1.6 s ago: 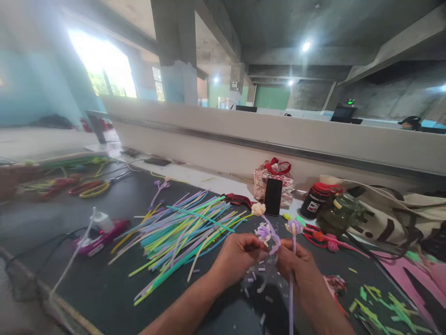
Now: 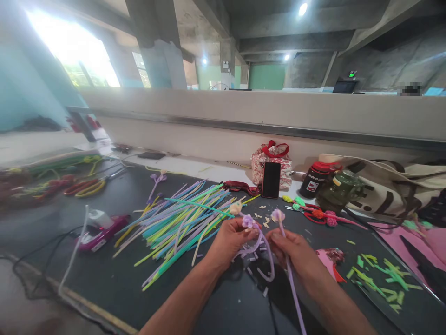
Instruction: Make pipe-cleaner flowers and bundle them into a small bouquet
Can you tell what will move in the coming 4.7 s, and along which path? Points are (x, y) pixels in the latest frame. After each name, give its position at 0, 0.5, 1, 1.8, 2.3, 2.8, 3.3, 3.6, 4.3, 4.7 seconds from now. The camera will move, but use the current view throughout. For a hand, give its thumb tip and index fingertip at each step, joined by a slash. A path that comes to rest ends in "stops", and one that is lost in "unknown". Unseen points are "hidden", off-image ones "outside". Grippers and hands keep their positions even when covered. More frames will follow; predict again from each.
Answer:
purple and cream pipe-cleaner flower bunch: (254, 230) (266, 215) (269, 219) (266, 225) (262, 219) (262, 224) (262, 226) (261, 225) (255, 220) (257, 220)
single purple pipe-cleaner flower: (282, 228) (290, 218) (289, 223) (286, 227) (282, 227) (286, 228) (284, 229) (286, 227) (334, 217) (301, 216)
left hand: (263, 232)/(260, 231) (276, 223)/(273, 221) (275, 226)/(272, 229) (269, 227)/(267, 231) (269, 225)/(263, 227) (268, 230)/(267, 233) (269, 228)/(269, 235) (267, 225)/(266, 230) (265, 223)/(264, 224) (265, 223)/(264, 223)
right hand: (271, 233)/(269, 246) (273, 231)/(273, 235) (280, 229)/(281, 241) (273, 236)/(277, 248) (267, 237)/(268, 246) (272, 241)/(278, 253) (271, 239)/(275, 250) (274, 238)/(274, 239) (314, 225)/(305, 229) (293, 220)/(283, 229)

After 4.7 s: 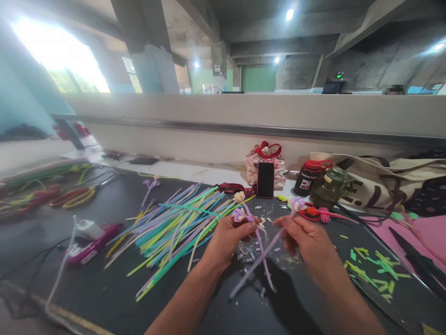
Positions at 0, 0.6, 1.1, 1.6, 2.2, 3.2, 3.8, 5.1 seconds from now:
purple and cream pipe-cleaner flower bunch: (251, 221) (253, 220) (252, 218) (245, 215) (253, 219) (253, 218) (260, 215) (267, 212)
single purple pipe-cleaner flower: (293, 214) (275, 219) (267, 217) (308, 207) (288, 213) (274, 213) (279, 211) (282, 212)
left hand: (258, 224)/(258, 224) (261, 225)/(261, 222) (260, 224)/(263, 223) (251, 217)/(252, 215) (261, 225)/(264, 223) (264, 225)/(262, 221) (267, 223)/(267, 226) (273, 222)/(268, 222)
right hand: (285, 218)/(276, 228) (266, 229)/(264, 227) (261, 226)/(261, 228) (302, 216)/(304, 217) (277, 222)/(277, 226) (267, 227)/(263, 229) (270, 224)/(268, 224) (276, 225)/(273, 228)

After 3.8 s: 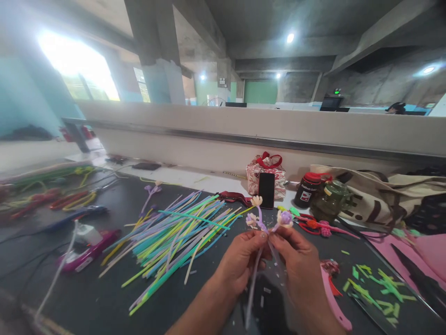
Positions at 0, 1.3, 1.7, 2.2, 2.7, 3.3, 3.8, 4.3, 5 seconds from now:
purple and cream pipe-cleaner flower bunch: (261, 227) (268, 224) (270, 222) (275, 221) (282, 220) (293, 223) (293, 226) (294, 230) (298, 233)
single purple pipe-cleaner flower: (280, 223) (283, 225) (289, 226) (290, 222) (301, 227) (308, 234) (312, 236) (316, 242) (316, 242)
left hand: (268, 235)/(268, 238) (274, 234)/(269, 234) (276, 232)/(272, 234) (280, 235)/(279, 231) (288, 233)/(286, 232) (291, 239)/(298, 237) (293, 239)/(295, 242) (301, 246)/(296, 247) (293, 251)/(301, 250)
right hand: (271, 237)/(269, 237) (277, 238)/(274, 240) (278, 237)/(276, 237) (281, 233)/(279, 237) (290, 235)/(285, 235) (293, 238)/(293, 235) (296, 239)/(295, 238) (299, 244)/(298, 243) (300, 247)/(301, 244)

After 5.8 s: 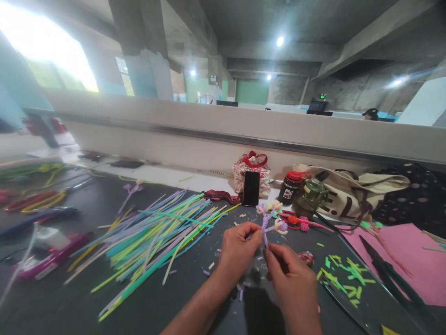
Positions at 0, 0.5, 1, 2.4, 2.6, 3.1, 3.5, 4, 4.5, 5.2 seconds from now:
purple and cream pipe-cleaner flower bunch: (266, 228) (291, 284) (264, 235) (256, 235) (252, 234) (242, 229) (247, 232) (251, 231) (253, 238) (250, 236)
single purple pipe-cleaner flower: (277, 227) (304, 304) (273, 227) (267, 239) (264, 236) (258, 230) (259, 224) (264, 223) (266, 230) (261, 227)
left hand: (260, 234)/(265, 238) (269, 280)/(280, 294) (257, 241)/(259, 246) (253, 233)/(250, 237) (249, 234)/(246, 236) (240, 233)/(239, 237) (247, 238)/(245, 242) (251, 238)/(253, 238) (256, 240)/(252, 234) (254, 235)/(247, 235)
right hand: (269, 252)/(264, 250) (286, 255)/(284, 262) (268, 252)/(266, 263) (258, 246)/(260, 261) (249, 250)/(247, 257) (243, 239)/(243, 231) (246, 236)/(248, 234) (252, 234)/(251, 232) (254, 242)/(252, 236) (250, 243)/(249, 246)

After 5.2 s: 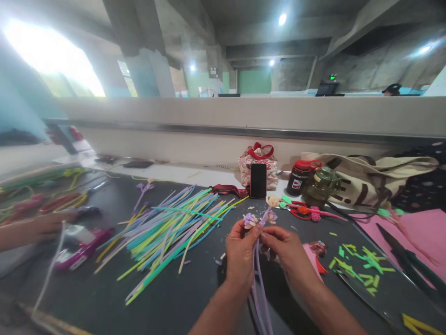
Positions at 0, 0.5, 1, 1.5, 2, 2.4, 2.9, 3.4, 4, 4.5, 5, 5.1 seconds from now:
purple and cream pipe-cleaner flower bunch: (259, 227) (264, 231) (257, 232) (250, 235) (248, 236) (254, 238) (254, 239) (254, 234) (248, 235) stops
single purple pipe-cleaner flower: (269, 218) (270, 218) (261, 222) (254, 222) (250, 221) (260, 228) (263, 228) (261, 221) (255, 221) (253, 217) stops
left hand: (262, 226)/(256, 226) (257, 235)/(260, 234) (259, 241)/(257, 241) (257, 241)/(255, 243) (257, 239)/(254, 247) (260, 244)/(257, 247) (261, 243)/(258, 244) (257, 239)/(255, 243) (253, 236)/(249, 241) (251, 232)/(247, 235) stops
right hand: (259, 234)/(258, 237) (264, 237)/(267, 244) (257, 242)/(264, 248) (258, 243)/(259, 250) (259, 248)/(261, 260) (258, 245)/(253, 243) (254, 238)/(253, 232) (259, 238)/(256, 239) (256, 252)/(250, 256) (253, 251)/(251, 254) (249, 249)/(257, 253) (251, 249)/(259, 252)

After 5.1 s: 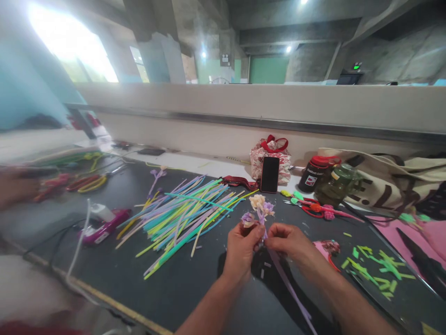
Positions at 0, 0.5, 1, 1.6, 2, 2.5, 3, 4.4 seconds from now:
purple and cream pipe-cleaner flower bunch: (262, 223) (262, 224) (264, 227) (263, 231) (260, 229) (261, 230) (263, 229) (271, 225)
single purple pipe-cleaner flower: (268, 209) (265, 209) (268, 211) (261, 214) (260, 214) (261, 218) (269, 212) (282, 216)
left hand: (265, 226)/(261, 229) (270, 234)/(264, 228) (273, 239)/(268, 236) (270, 239)/(270, 236) (269, 238)/(267, 237) (269, 236)/(267, 239) stops
right hand: (265, 241)/(272, 245) (270, 243)/(276, 248) (272, 246)/(277, 249) (274, 246)/(277, 247) (270, 252)/(271, 252) (268, 249)/(275, 249) (272, 244)/(273, 249) (278, 249)/(277, 257)

